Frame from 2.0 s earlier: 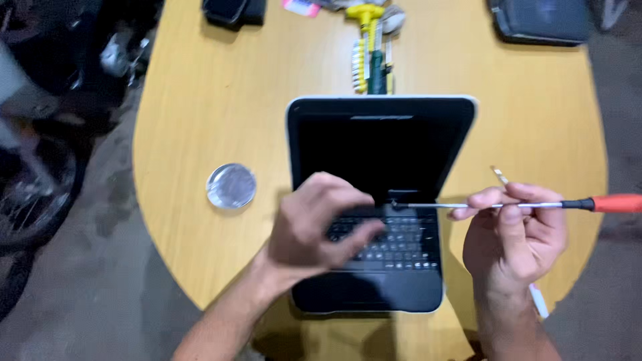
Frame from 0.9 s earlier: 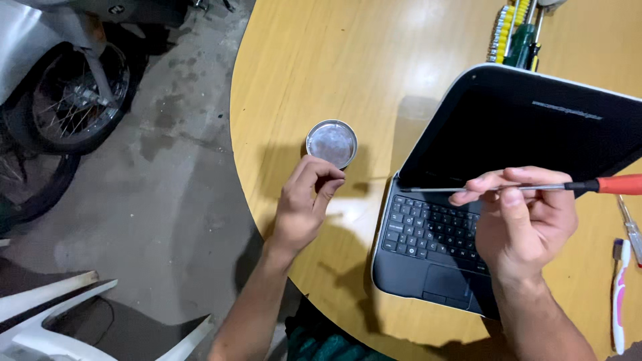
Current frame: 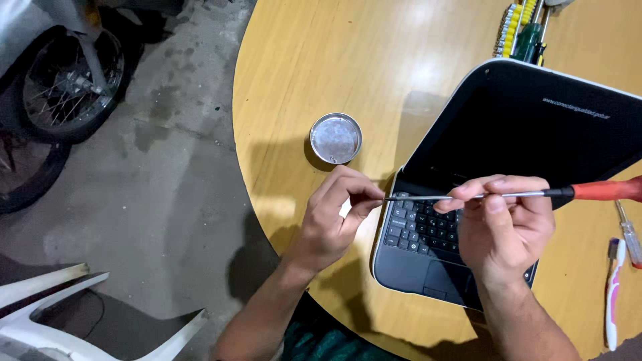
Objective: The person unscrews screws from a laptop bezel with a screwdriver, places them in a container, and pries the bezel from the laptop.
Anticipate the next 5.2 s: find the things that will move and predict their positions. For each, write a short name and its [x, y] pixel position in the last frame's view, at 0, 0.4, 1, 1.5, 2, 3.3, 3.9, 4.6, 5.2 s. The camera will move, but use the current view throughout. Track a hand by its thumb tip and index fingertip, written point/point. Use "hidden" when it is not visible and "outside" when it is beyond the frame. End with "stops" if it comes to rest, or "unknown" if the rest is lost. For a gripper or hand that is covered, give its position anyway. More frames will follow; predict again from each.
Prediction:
red-handled screwdriver: [542, 194] [546, 197] [550, 198] [553, 199] [550, 207] [606, 247] [598, 219] [618, 226] [580, 203]
left hand: [378, 199]/[378, 194] [382, 203]/[383, 199] [389, 206]/[391, 202] [405, 222]/[400, 193] [404, 224]/[396, 205] [378, 182]/[380, 182] [328, 154]/[330, 157] outside [632, 309]/[639, 320]
right hand: [493, 197]/[492, 189] [498, 199]/[496, 192] [506, 201]/[503, 197] [513, 202]/[510, 197] [511, 211]/[519, 194] [566, 247]/[573, 241] [551, 212]/[561, 211] [569, 173]/[583, 152] [545, 170]/[552, 150]

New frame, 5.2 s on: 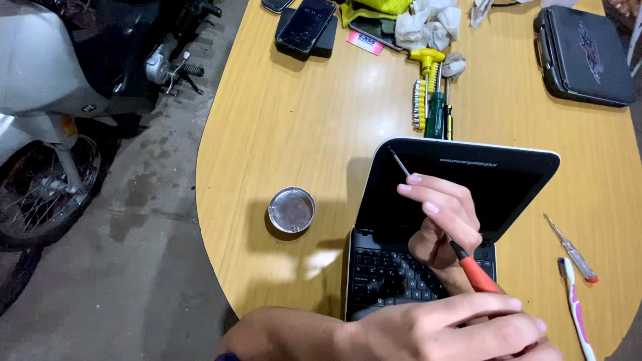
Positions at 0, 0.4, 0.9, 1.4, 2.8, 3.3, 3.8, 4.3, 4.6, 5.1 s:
red-handled screwdriver: [457, 249] [454, 246] [452, 246] [430, 238] [459, 259] [452, 239] [444, 248] [440, 248] [434, 233] [432, 252]
left hand: [502, 335]/[520, 343] [499, 320]/[515, 341] [486, 321]/[505, 336] [485, 294]/[489, 305] [447, 205]/[438, 205] [492, 247]/[469, 222] [501, 343]/[494, 331] [492, 324]/[478, 323] [475, 318]/[481, 320] [429, 219]/[436, 228]
right hand: [433, 224]/[431, 208] [428, 218]/[425, 205] [428, 216]/[426, 205] [411, 200]/[395, 182] [446, 218]/[409, 193] [433, 211]/[428, 201] [413, 204]/[410, 197] [412, 200]/[409, 196] [406, 188]/[416, 187] [413, 206]/[395, 180]

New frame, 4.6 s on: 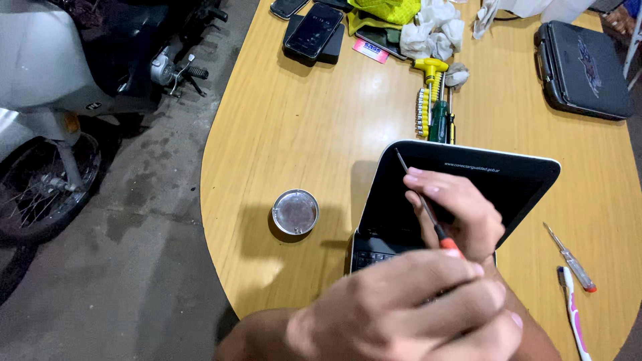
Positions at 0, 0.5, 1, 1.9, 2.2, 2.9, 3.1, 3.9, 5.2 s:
red-handled screwdriver: [441, 235] [438, 254] [433, 235] [444, 236] [441, 240] [439, 228] [486, 216] [632, 225] [547, 303]
left hand: [485, 313]/[489, 318] [437, 220]/[444, 229] [427, 196]/[420, 211] [437, 209]/[422, 210] [449, 206]/[447, 208] [432, 195]/[429, 195] [427, 224]/[391, 168] [433, 204]/[435, 204] [289, 225]/[287, 236]
right hand: [411, 191]/[422, 190] [419, 209]/[401, 183] [401, 190]/[413, 184] [409, 191]/[417, 173] [414, 189]/[408, 184] [423, 180]/[413, 180] [428, 177]/[416, 173] [519, 210]/[511, 198] [521, 335]/[516, 323]

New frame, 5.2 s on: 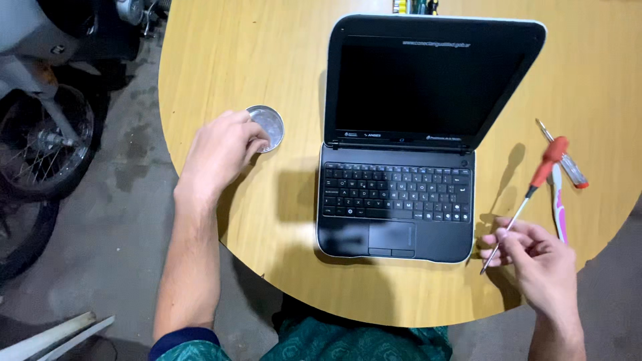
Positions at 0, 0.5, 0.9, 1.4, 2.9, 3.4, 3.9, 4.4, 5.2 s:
red-handled screwdriver: [528, 197] [498, 198] [483, 194] [501, 188] [511, 185] stops
small black laptop: [406, 145] [416, 150] [418, 149] [422, 149] [414, 144] [411, 148] [411, 147] [409, 147] [414, 144]
left hand: [256, 141]/[255, 153] [374, 173]/[376, 164] [379, 160]/[385, 144] [378, 158]/[388, 136] [390, 138]/[393, 126] [380, 143]/[389, 130] [379, 144]/[375, 125] [376, 144]/[375, 127] [431, 146]/[439, 132]
right hand: [500, 232]/[497, 222] [487, 226]/[498, 210] [478, 220]/[487, 207] [494, 210]/[503, 201] [392, 147]/[421, 130] [391, 148]/[421, 137] [389, 150]/[420, 135] [399, 151]/[425, 132] [433, 154]/[448, 134]

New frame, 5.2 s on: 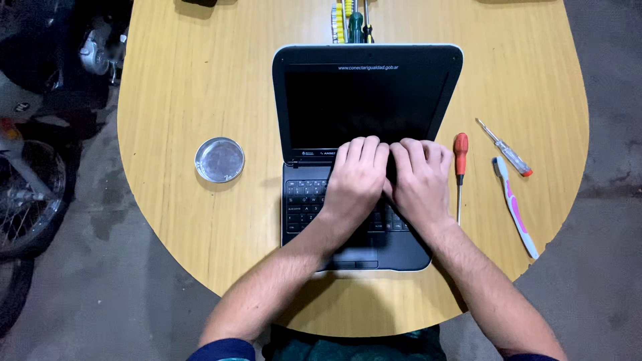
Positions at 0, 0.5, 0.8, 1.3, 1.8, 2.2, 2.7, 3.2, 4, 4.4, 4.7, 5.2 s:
left hand: [377, 157]/[382, 144] [374, 149]/[379, 148] [373, 150]/[380, 145] [325, 156]/[332, 148] [300, 162]/[307, 146] [316, 153]/[309, 143] [304, 150]/[297, 140] [290, 139]/[272, 99] [292, 139]/[274, 99] [290, 144]/[272, 106] [303, 118]/[294, 70] [346, 84]/[345, 42]
right hand: [382, 164]/[392, 144] [387, 148]/[394, 148] [378, 159]/[393, 146] [390, 154]/[405, 147] [400, 155]/[407, 146] [383, 154]/[411, 145] [403, 142]/[430, 135] [425, 137]/[440, 126] [425, 137]/[448, 112] [422, 142]/[447, 115] [426, 112]/[457, 73] [384, 78]/[389, 41]

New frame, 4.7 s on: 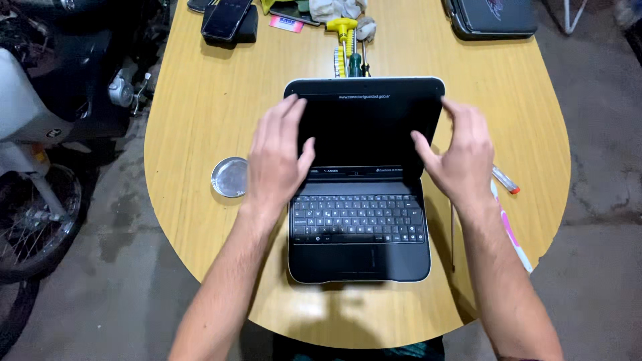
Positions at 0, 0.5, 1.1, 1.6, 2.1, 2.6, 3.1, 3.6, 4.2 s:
left hand: [309, 139]/[303, 98] [347, 111]/[345, 77] [346, 97]/[336, 95] [341, 99]/[329, 94] [296, 141]/[272, 112] [289, 144]/[270, 106] [290, 145]/[268, 99] [291, 150]/[272, 117] [293, 169]/[278, 152]
right hand: [416, 134]/[440, 102] [379, 106]/[382, 76] [378, 97]/[382, 96] [368, 100]/[373, 91] [425, 116]/[442, 88] [420, 132]/[431, 117] [419, 134]/[437, 113] [418, 143]/[432, 121] [414, 158]/[424, 151]

